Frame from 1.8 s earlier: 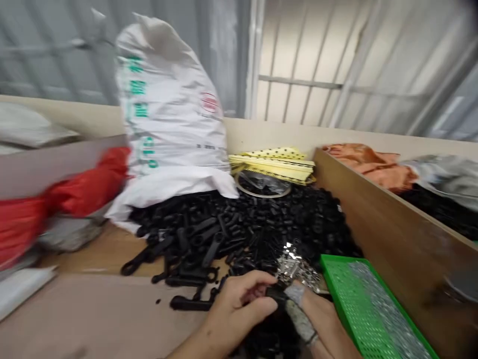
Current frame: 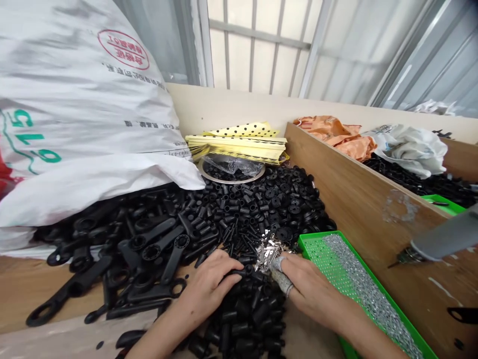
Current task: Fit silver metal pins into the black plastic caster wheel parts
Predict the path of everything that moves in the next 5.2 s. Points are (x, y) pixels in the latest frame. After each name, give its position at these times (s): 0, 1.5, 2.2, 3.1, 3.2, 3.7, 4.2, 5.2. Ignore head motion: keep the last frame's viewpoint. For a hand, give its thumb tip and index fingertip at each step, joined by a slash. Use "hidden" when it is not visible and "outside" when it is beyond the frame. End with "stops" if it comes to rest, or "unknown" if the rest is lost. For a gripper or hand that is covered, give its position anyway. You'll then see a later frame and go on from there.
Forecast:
small black plastic caster part: hidden hidden hidden (276, 239) (275, 247) (264, 268) (264, 282) (264, 315)
left hand: (236, 273)/(243, 272) (262, 227)/(262, 232) (268, 231)/(265, 230) (268, 246)/(281, 241) (271, 251)/(283, 247) (261, 269)/(269, 265) (260, 284)/(270, 281) (263, 323)/(271, 316)
right hand: (292, 279)/(282, 285) (281, 232)/(274, 231) (300, 236)/(294, 236) (304, 254)/(295, 254) (301, 261)/(291, 260) (291, 288)/(275, 284) (278, 299)/(272, 303) (277, 333)/(273, 329)

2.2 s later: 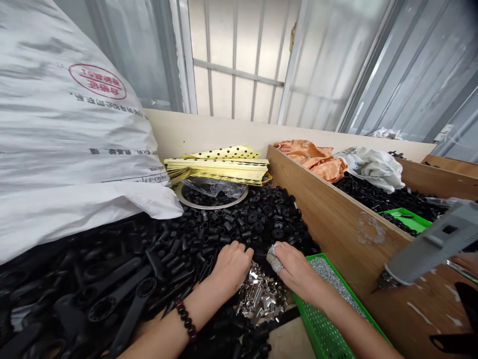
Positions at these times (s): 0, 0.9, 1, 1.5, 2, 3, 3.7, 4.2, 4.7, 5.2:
small black plastic caster part: hidden (258, 275) (256, 286) (244, 316) (244, 337) outside outside outside (218, 307) hidden
left hand: (252, 262)/(249, 261) (249, 285)/(263, 276) (251, 292)/(265, 286) (241, 319)/(250, 311) (238, 343)/(250, 335) outside outside outside (211, 310)/(220, 305) (211, 306)/(222, 304)
right hand: (285, 266)/(278, 268) (288, 291)/(279, 291) (285, 300)/(275, 300) (276, 339)/(258, 336) (260, 358)/outside outside outside outside (278, 324)/(269, 334) (267, 279)/(260, 277)

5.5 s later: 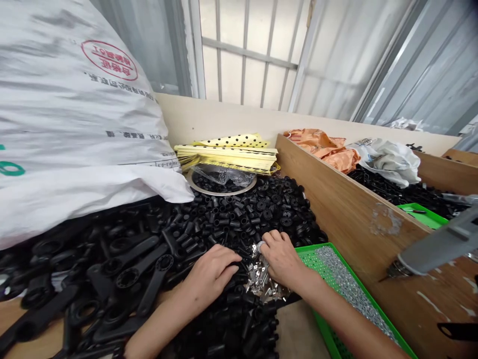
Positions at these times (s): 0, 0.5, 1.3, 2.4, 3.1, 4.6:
small black plastic caster part: hidden hidden hidden (258, 236) (263, 285) (258, 345)
left hand: (235, 265)/(243, 264) (248, 255)/(252, 255) (257, 251)/(259, 257) (258, 226)/(259, 222) (262, 283)/(266, 281) (249, 353)/(264, 347)
right hand: (267, 258)/(264, 256) (266, 258)/(262, 255) (276, 257)/(268, 257) (293, 257)/(283, 262) (282, 294)/(270, 300) (270, 346)/(262, 352)

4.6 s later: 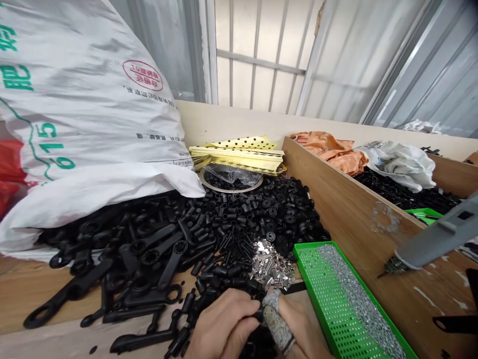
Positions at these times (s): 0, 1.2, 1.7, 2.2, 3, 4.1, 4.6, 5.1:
small black plastic caster part: (258, 314) (253, 312) (255, 319) (256, 323) (252, 320) (252, 317) (256, 329) (252, 322)
left hand: (251, 318)/(263, 313) (249, 313)/(254, 312) (254, 309)/(255, 316) (248, 329)/(260, 324) (250, 309)/(252, 319) (250, 324)/(260, 313) (254, 339)/(264, 321) (249, 328)/(261, 317)
right hand: (268, 316)/(262, 323) (261, 327)/(260, 334) (272, 333)/(264, 342) unknown

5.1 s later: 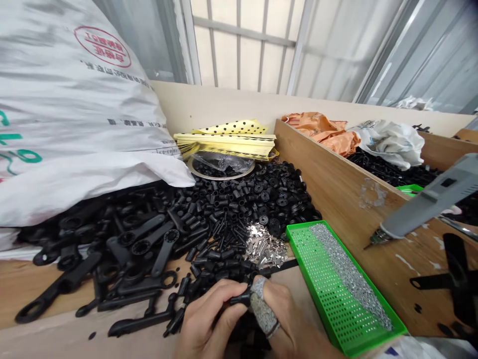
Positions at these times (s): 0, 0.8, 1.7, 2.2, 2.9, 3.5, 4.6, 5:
small black plastic caster part: (242, 298) (216, 269) hidden hidden hidden hidden hidden hidden
small black plastic caster part: hidden hidden hidden hidden hidden (254, 239) (254, 270) (232, 290)
left hand: (240, 304)/(251, 293) (214, 272)/(221, 264) (231, 232)/(236, 228) (238, 226)/(242, 232) (252, 210)/(253, 207) (254, 234)/(256, 236) (251, 276)/(258, 274) (229, 296)/(238, 289)

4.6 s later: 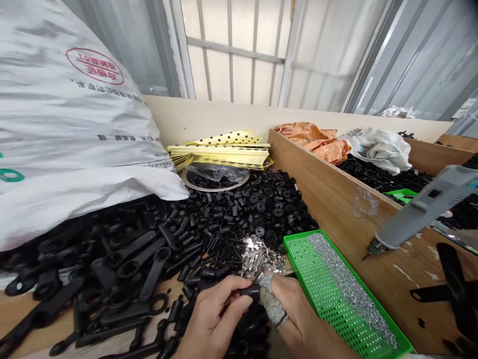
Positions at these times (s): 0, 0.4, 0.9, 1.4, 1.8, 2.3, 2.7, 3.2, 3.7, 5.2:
small black plastic caster part: (251, 291) (227, 317) (187, 296) hidden hidden hidden hidden hidden hidden hidden
small black plastic caster part: hidden hidden hidden hidden hidden hidden hidden (239, 273) (235, 301) (237, 343)
left hand: (248, 299)/(254, 295) (224, 324)/(234, 315) (184, 300)/(192, 293) (212, 247)/(219, 246) (228, 242)/(235, 240) (226, 235)/(230, 230) (225, 236)/(230, 232) (237, 276)/(247, 271) (233, 304)/(244, 298) (228, 358)/(240, 347)
right hand: (266, 303)/(264, 314) (253, 328)/(246, 339) (272, 292)/(258, 294) (255, 250)/(248, 249) (252, 247)/(244, 247) (258, 238)/(257, 245) (269, 250)/(261, 246) (258, 275)/(251, 285) (250, 319)/(250, 328) (251, 356)/(244, 355)

